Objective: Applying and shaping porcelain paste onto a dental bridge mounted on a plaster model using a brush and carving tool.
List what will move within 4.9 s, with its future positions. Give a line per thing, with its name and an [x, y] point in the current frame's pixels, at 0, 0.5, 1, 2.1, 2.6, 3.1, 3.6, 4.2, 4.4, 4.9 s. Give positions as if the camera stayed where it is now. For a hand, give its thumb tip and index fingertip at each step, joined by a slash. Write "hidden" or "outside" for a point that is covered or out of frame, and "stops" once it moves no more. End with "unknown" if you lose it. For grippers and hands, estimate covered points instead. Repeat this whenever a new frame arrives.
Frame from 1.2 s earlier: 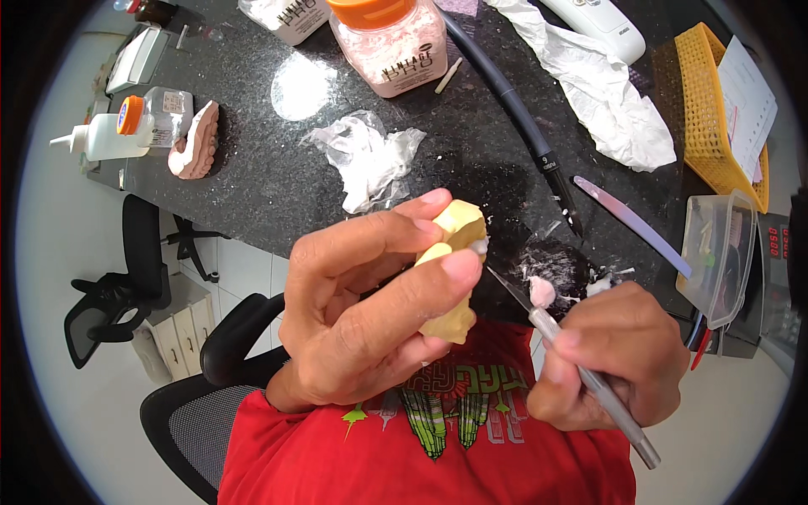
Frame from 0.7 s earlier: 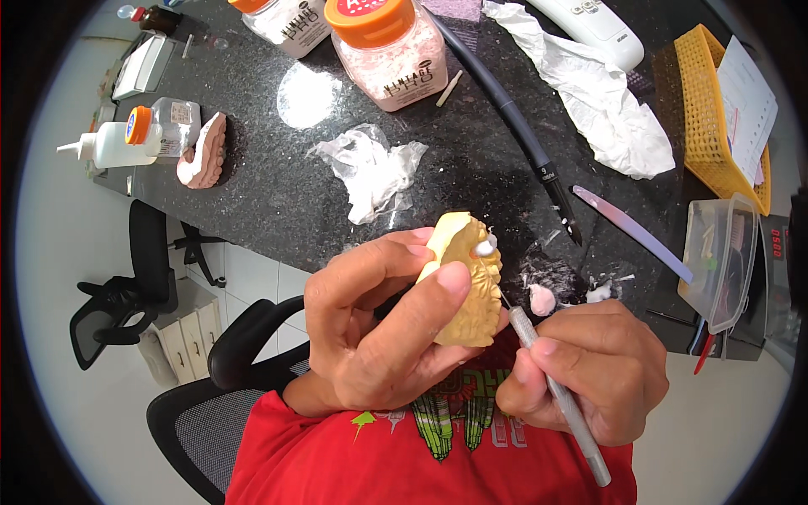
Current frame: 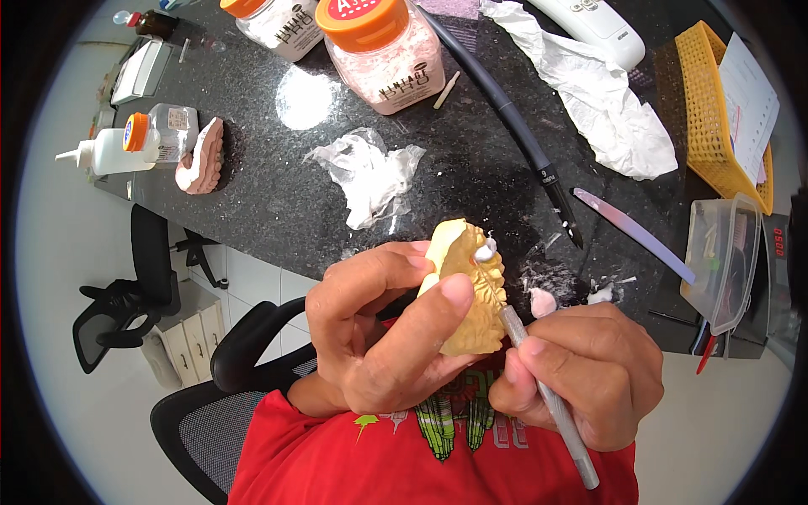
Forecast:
yellow plaster dental model: [468, 288] [470, 289] [469, 290] [449, 266] [476, 290] [476, 296] [477, 295] [474, 292] [475, 291] [472, 297]
metal carving knife: [543, 383] [544, 380] [549, 383] [618, 344] [623, 350] [616, 351] [613, 351] [613, 361] [608, 363] [606, 361]
left hand: [504, 327]/[459, 282] [513, 335]/[453, 281] [516, 338]/[454, 280] [451, 309]/[419, 192] [452, 315]/[489, 213] [454, 313]/[495, 214] [446, 309]/[503, 220] [473, 320]/[495, 217] [473, 325]/[494, 216] [470, 326]/[495, 226]
right hand: [500, 350]/[535, 343] [506, 350]/[533, 347] [508, 354]/[537, 352] [581, 353]/[615, 325] [574, 337]/[608, 320] [567, 330]/[594, 311] [570, 330]/[596, 319] [575, 339]/[604, 330] [569, 339]/[597, 327] [572, 333]/[591, 323]

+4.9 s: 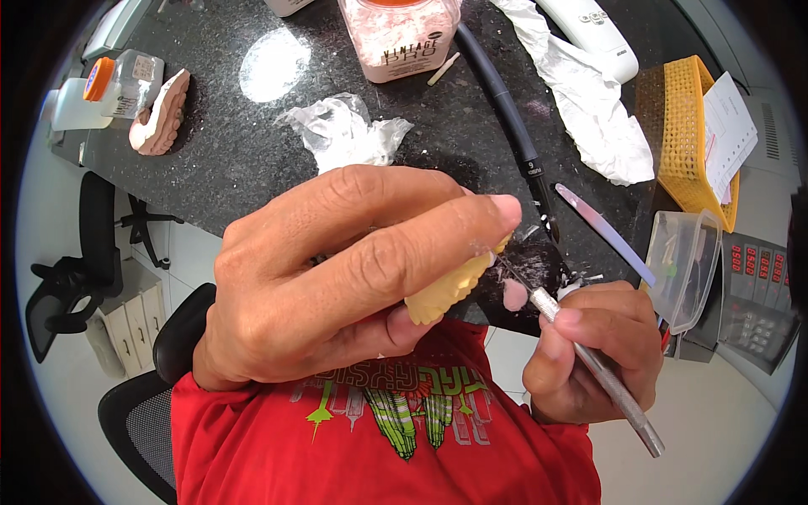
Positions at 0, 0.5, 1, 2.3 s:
metal carving knife: [585, 353] [587, 355] [584, 352] [605, 367]
left hand: [441, 317]/[488, 211] [439, 313]/[483, 214] [435, 310]/[483, 220] [447, 315]/[475, 200]
right hand: [548, 326]/[572, 316] [553, 333]/[577, 320] [550, 323]/[566, 311] [561, 336]/[590, 322]

